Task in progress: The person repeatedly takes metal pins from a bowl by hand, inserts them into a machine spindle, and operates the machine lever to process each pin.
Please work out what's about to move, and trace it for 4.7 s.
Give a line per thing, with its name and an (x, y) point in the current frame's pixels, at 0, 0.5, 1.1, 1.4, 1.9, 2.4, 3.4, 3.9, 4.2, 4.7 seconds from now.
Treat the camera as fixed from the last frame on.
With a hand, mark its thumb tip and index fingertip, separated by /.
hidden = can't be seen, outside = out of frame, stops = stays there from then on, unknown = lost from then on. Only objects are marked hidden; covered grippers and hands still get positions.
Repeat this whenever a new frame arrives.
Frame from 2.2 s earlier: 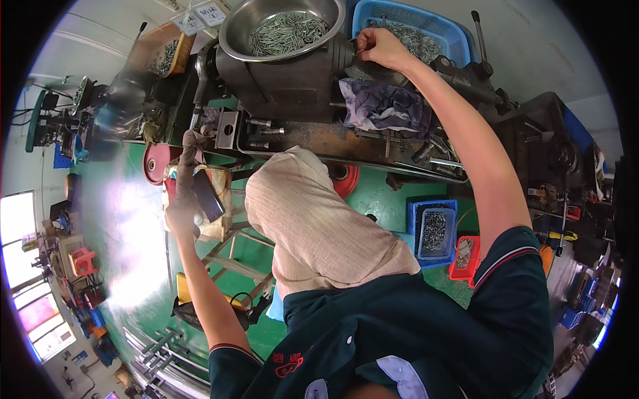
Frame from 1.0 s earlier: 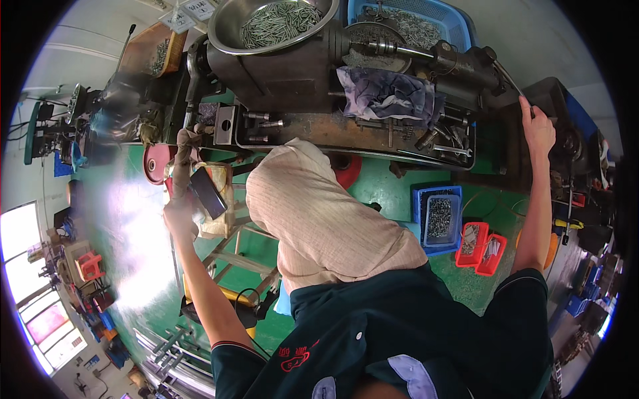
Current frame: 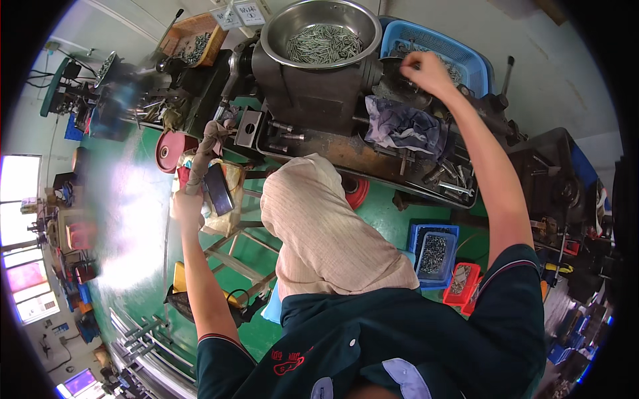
cloth-wrapped lever: (203, 158) (230, 162) (232, 162) (232, 163) (229, 160) (226, 162) (203, 154) stops
metal feed lever with black grip: (507, 76) (507, 76) (507, 76) (507, 76) (507, 76) (507, 76) (519, 90) (520, 129) (517, 128) (523, 119)
metal pin: hidden hidden hidden (318, 32) (389, 70) (382, 74) stops
left hand: (197, 188)/(193, 189) (230, 197)/(225, 200) (229, 198)/(225, 200) (230, 199)/(225, 200) (229, 198)/(224, 199) (228, 200)/(223, 200) (198, 189)/(194, 191) stops
right hand: (407, 69)/(408, 65) (392, 78)/(392, 74) (323, 31)/(323, 26) (323, 27)/(325, 22) (391, 72)/(392, 65) (387, 76)/(391, 70) (510, 79)/(516, 81) (526, 145)/(538, 154) (525, 143)/(536, 153) (528, 122)/(538, 121)

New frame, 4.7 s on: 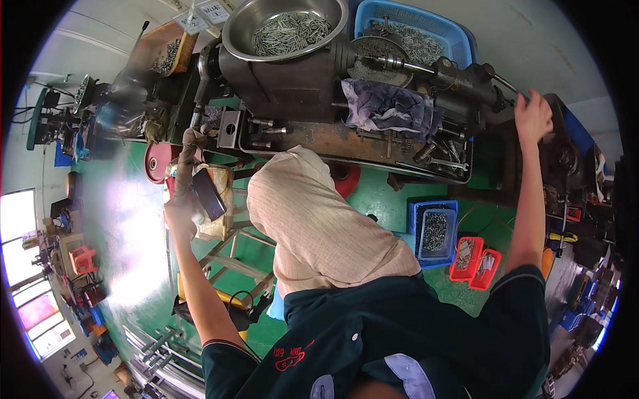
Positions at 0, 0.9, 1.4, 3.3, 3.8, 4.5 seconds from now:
cloth-wrapped lever: (186, 163) (215, 166) (218, 164) (185, 165) (185, 163) (182, 169)
metal feed lever with black grip: (510, 87) (484, 40) (484, 40) (484, 40) (507, 70) (505, 98)
metal pin: (360, 57) (374, 53) hidden hidden hidden hidden
metal pin: hidden hidden (286, 17) (359, 53) (358, 59) (358, 59)
left hand: (186, 198)/(183, 201) (220, 204)/(215, 205) (221, 204)/(215, 204) (188, 197)/(184, 201) stops
right hand: (515, 90)/(526, 88) (380, 51)/(382, 48) (289, 15)/(283, 11) (362, 55)/(365, 49) (499, 60)/(507, 62) (516, 115)/(530, 124)

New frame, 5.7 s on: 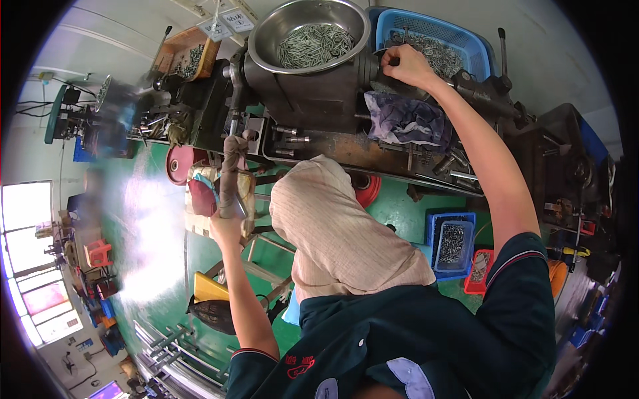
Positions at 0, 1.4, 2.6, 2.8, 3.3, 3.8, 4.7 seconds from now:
cloth-wrapped lever: (230, 172) (238, 171) (211, 169) stops
metal feed lever with black grip: (503, 52) (503, 52) (503, 52) (503, 52) (528, 97) (525, 110) (502, 54)
metal pin: hidden (372, 5) (380, 65) stops
left hand: (234, 208)/(229, 209) (241, 207)/(236, 211) (210, 201)/(205, 204) stops
right hand: (386, 70)/(387, 66) (377, 10)/(375, 8) (382, 70)/(381, 63) (401, 53)/(402, 49) (532, 98)/(541, 101) (533, 127)/(547, 135) (417, 58)/(419, 53)

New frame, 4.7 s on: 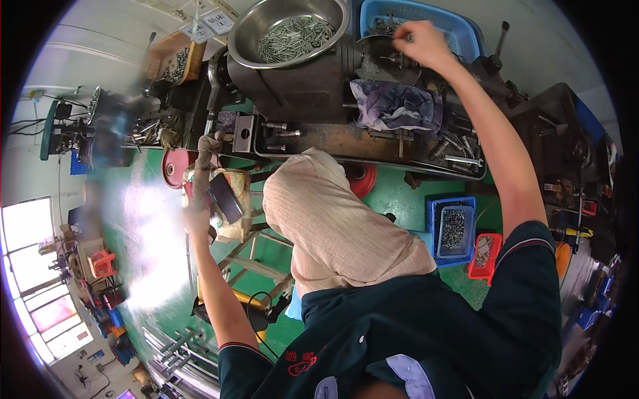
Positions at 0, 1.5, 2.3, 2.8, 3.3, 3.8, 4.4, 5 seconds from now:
cloth-wrapped lever: (202, 171) (228, 170) (227, 168) (227, 169) (203, 169) stops
metal feed lever with black grip: (501, 39) (501, 39) (501, 39) (501, 39) (501, 39) (520, 62) (520, 90) (520, 81)
metal pin: hidden (304, 7) (372, 54) stops
left hand: (206, 198)/(203, 202) (234, 205)/(231, 206) (235, 203)/(231, 208) (235, 204)/(231, 208) (205, 199)/(202, 201) stops
right hand: (405, 42)/(407, 37) (315, 5)/(316, 1) (375, 56)/(377, 49) (373, 57)/(374, 49) (375, 54)/(377, 47) (513, 51)/(519, 53) (530, 104)/(543, 114) (528, 90)/(539, 93)

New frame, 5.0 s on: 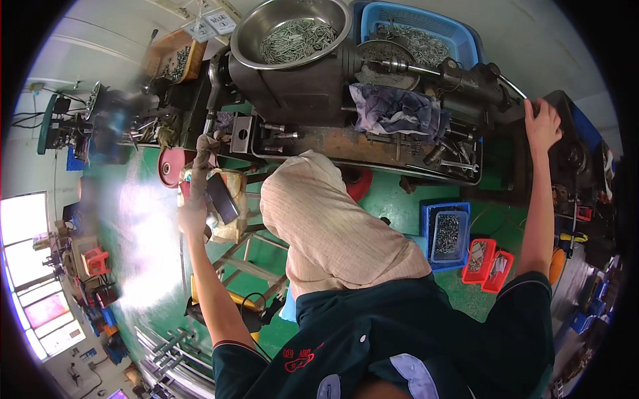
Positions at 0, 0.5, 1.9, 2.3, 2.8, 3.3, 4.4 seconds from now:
cloth-wrapped lever: (200, 170) (203, 171) (227, 169) (223, 171) (223, 171) (201, 168) (198, 171)
metal feed lever with black grip: (515, 89) (493, 40) (493, 40) (493, 40) (493, 40) (493, 40) (513, 97)
metal pin: hidden hidden (290, 21) (373, 46) (368, 59) stops
left hand: (200, 201)/(197, 204) (206, 203)/(202, 206) (231, 203)/(228, 207) (231, 205)/(225, 208) (230, 206)/(225, 208) (202, 200)/(199, 203) (200, 201)/(196, 205)
right hand: (523, 97)/(534, 100) (370, 57)/(371, 55) (296, 17)/(297, 13) (377, 47)/(377, 42) (373, 63)/(373, 56) (372, 59)/(371, 52) (524, 114)/(538, 121)

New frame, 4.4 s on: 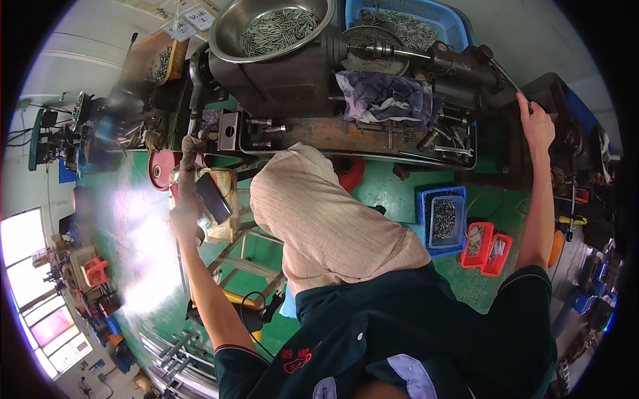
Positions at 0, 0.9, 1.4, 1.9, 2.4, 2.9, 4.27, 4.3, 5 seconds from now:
cloth-wrapped lever: (187, 172) (189, 168) (211, 170) (211, 172) (214, 169) (212, 170) (187, 170) (187, 169) (184, 173)
metal feed lever with black grip: (508, 79) (477, 17) (477, 17) (477, 17) (477, 17) (477, 17) (477, 17) (478, 19) (508, 78)
metal pin: hidden hidden hidden hidden (268, 30) (362, 32) (355, 49) stops
left hand: (191, 202)/(188, 206) (191, 201)/(188, 205) (219, 206)/(215, 207) (222, 205)/(218, 207) (221, 204)/(217, 206) (220, 205)/(215, 207) (192, 200)/(189, 204) stops
right hand: (520, 96)/(534, 103) (411, 27)/(412, 21) (359, 48)/(359, 43) outside (274, 27)/(274, 22) (363, 31)/(362, 28) (434, 10)/(444, 13) (453, 12)/(463, 15) (522, 99)/(537, 108)

